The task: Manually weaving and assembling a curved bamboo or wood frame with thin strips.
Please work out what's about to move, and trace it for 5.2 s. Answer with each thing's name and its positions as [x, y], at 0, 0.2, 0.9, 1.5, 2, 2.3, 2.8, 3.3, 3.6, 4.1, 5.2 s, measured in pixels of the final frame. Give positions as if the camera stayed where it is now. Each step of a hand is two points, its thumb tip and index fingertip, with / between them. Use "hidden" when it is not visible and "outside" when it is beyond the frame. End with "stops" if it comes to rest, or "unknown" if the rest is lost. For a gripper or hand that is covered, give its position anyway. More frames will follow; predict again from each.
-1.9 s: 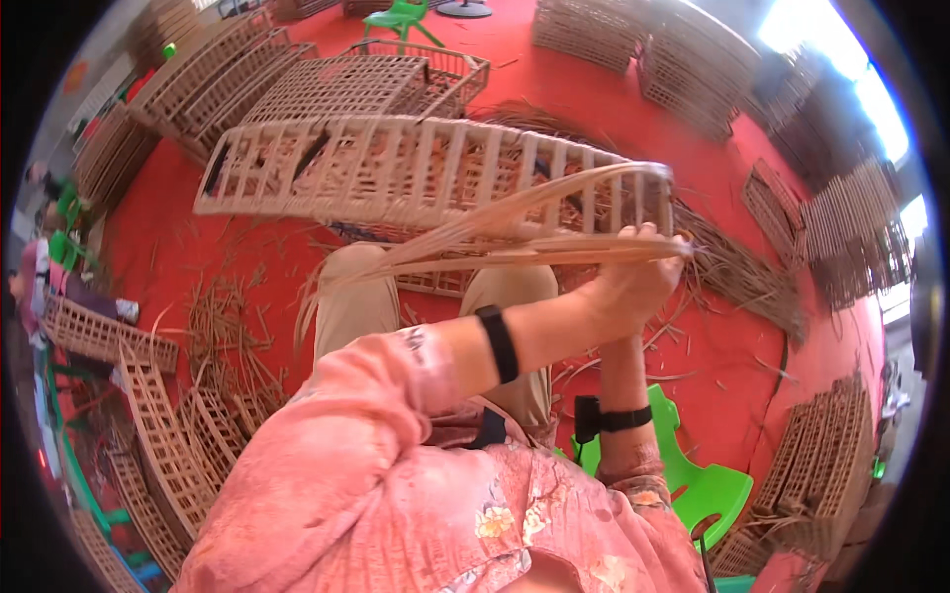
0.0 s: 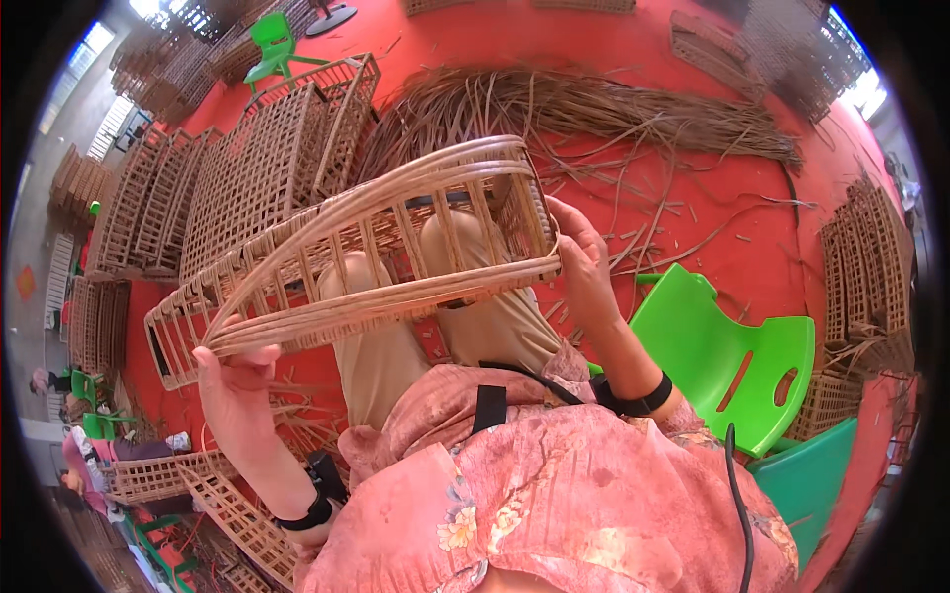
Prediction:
curved woven basket frame: [364, 252] [366, 253] [356, 259] [351, 254] [342, 261] [334, 265] [340, 260] stops
bunch of thin weaving strips: [364, 252] [366, 253] [330, 265] [372, 253] [369, 264] [368, 268] [373, 325] [375, 304] [366, 334] [384, 346] [402, 321]
left hand: [189, 356]/[232, 316] [196, 334]/[218, 321] [130, 380]/[138, 355] [167, 374]/[188, 363] [156, 374]/[174, 373] [130, 404]/[146, 388] [148, 474]/[137, 443] [240, 374]/[256, 380] [260, 385]/[289, 411] [367, 472]/[382, 472] [324, 399]/[339, 392]
right hand: [552, 227]/[539, 195] [553, 232]/[551, 193] [521, 230]/[515, 196] [535, 231]/[534, 200] [536, 230]/[538, 206] [529, 227]/[532, 205] [542, 229]/[537, 212] [532, 251]/[528, 234] [497, 287]/[503, 272] [490, 298]/[481, 284] [463, 221]/[450, 192]

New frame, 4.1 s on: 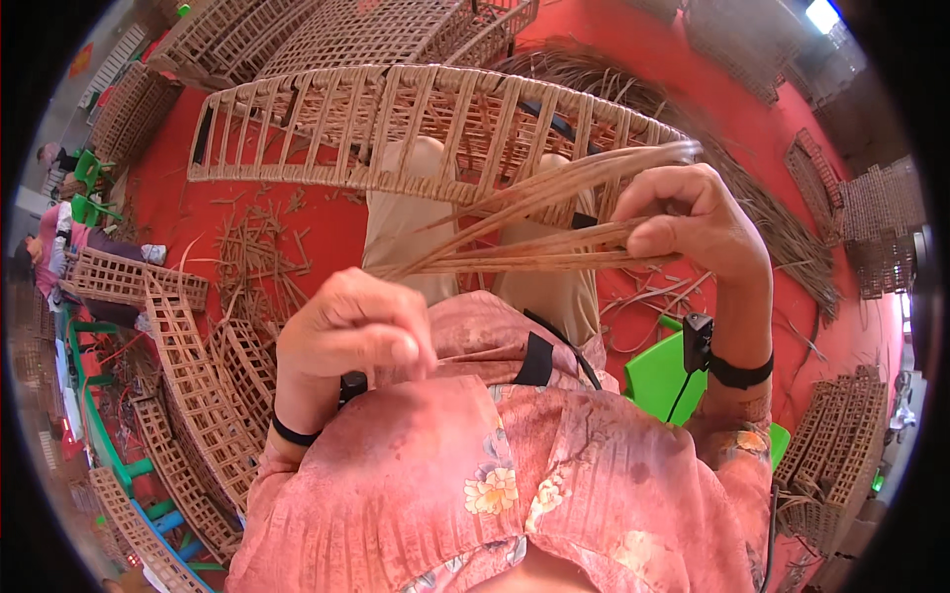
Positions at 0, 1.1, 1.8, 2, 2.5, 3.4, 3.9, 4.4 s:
bunch of thin weaving strips: [512, 230] [572, 212] [566, 228] [590, 202] [503, 132] outside [739, 79] [632, 218]
left hand: [416, 353]/[423, 361] [447, 241]/[450, 246] [491, 225]/[479, 202] [514, 201]/[508, 166] [322, 121]/[326, 116] [107, 96]/[130, 96] [735, 93]/[704, 76] [547, 191]/[528, 178]
right hand: [625, 244]/[619, 230] [658, 167]/[653, 140] [841, 249]/[824, 228] [769, 306]/[756, 291] [771, 194]/[741, 235] [825, 41]/[778, 17] [752, 100]/[747, 21] [701, 264]/[707, 256]

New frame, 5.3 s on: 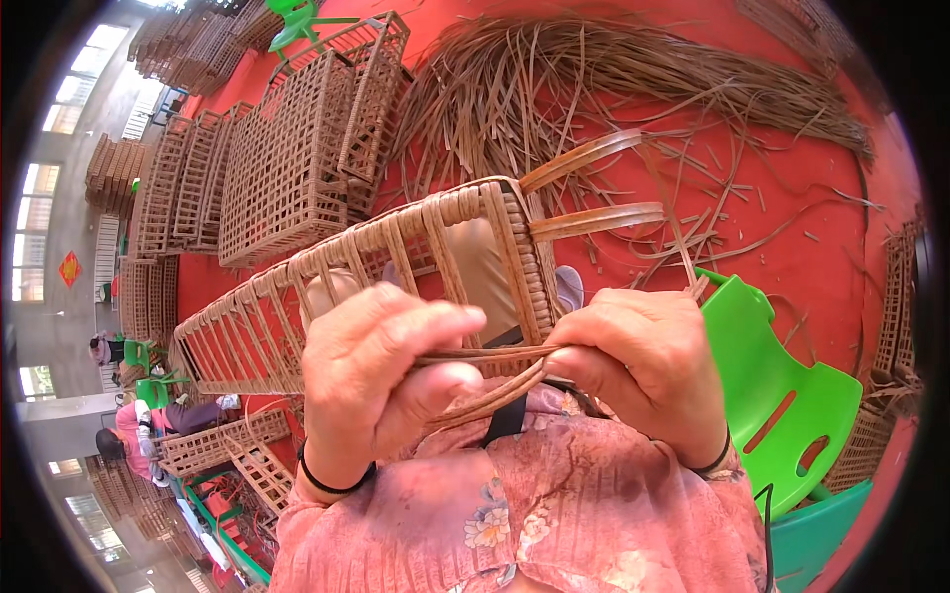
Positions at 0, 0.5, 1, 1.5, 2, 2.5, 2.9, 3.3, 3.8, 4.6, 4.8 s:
bunch of thin weaving strips: [497, 354] [475, 346] [483, 315] [527, 327] [536, 304] [566, 248] [581, 258] [586, 254] [585, 255] [604, 236] [603, 233]
left hand: [491, 376]/[466, 308] [483, 374]/[442, 267] [429, 386]/[469, 225] [515, 354]/[520, 288] [505, 317]/[501, 264] [494, 290]/[475, 227] [521, 288]/[507, 219] [518, 278]/[501, 211] [523, 292]/[497, 215] [523, 303]/[506, 218] [533, 309]/[509, 220]
right hand: [548, 366]/[565, 348] [527, 362]/[534, 341] [548, 329]/[550, 309] [553, 337]/[553, 312] [560, 324]/[562, 303] [596, 278]/[602, 268] [607, 296]/[609, 279] [613, 287]/[610, 273] [605, 284]/[593, 272] [632, 259]/[626, 257] [632, 256]/[621, 256]

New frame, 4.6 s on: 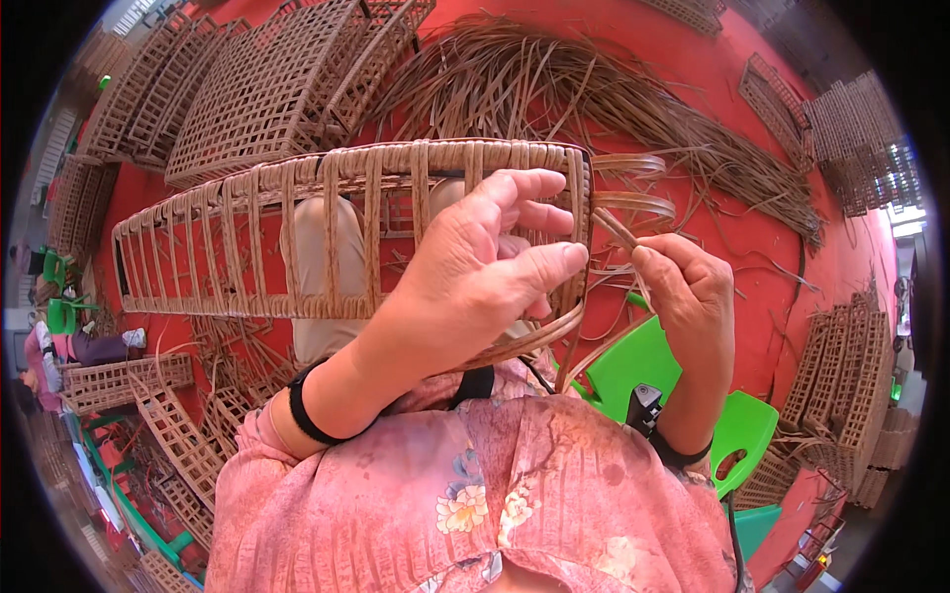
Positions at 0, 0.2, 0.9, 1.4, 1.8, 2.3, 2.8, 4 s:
curved woven basket frame: [356, 230] [358, 228] [357, 227] [355, 235] [349, 235] [337, 235] [323, 236] [332, 229]
bunch of thin weaving strips: [616, 230] [618, 227] [600, 238] [598, 231] [598, 236] [561, 223] [553, 230] [452, 225]
left hand: [584, 254]/[560, 187] [595, 259]/[559, 190] [599, 276]/[561, 183] [560, 226]/[573, 176] [492, 213]/[506, 201] [465, 213]/[478, 167] [410, 228]/[418, 203] [305, 238]/[304, 194]
right hand: [638, 252]/[627, 252] [640, 250]/[625, 249] [608, 244]/[598, 246] [607, 239]/[608, 242] [672, 267]/[668, 263] [644, 237]/[641, 234] [680, 259]/[679, 257] [651, 246]/[653, 239]

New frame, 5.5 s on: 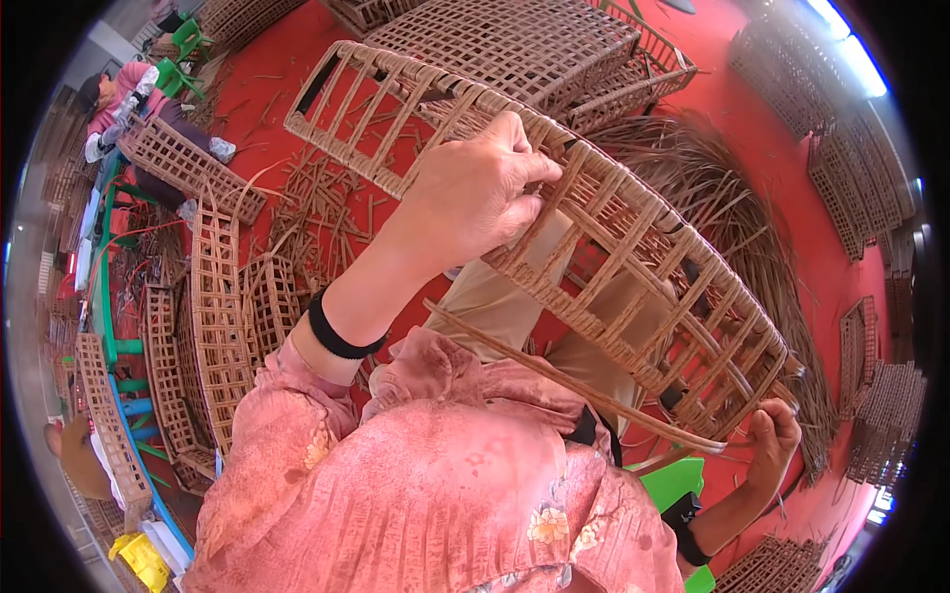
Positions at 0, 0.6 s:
left hand: [521, 200]/[546, 169] [524, 188]/[526, 182]

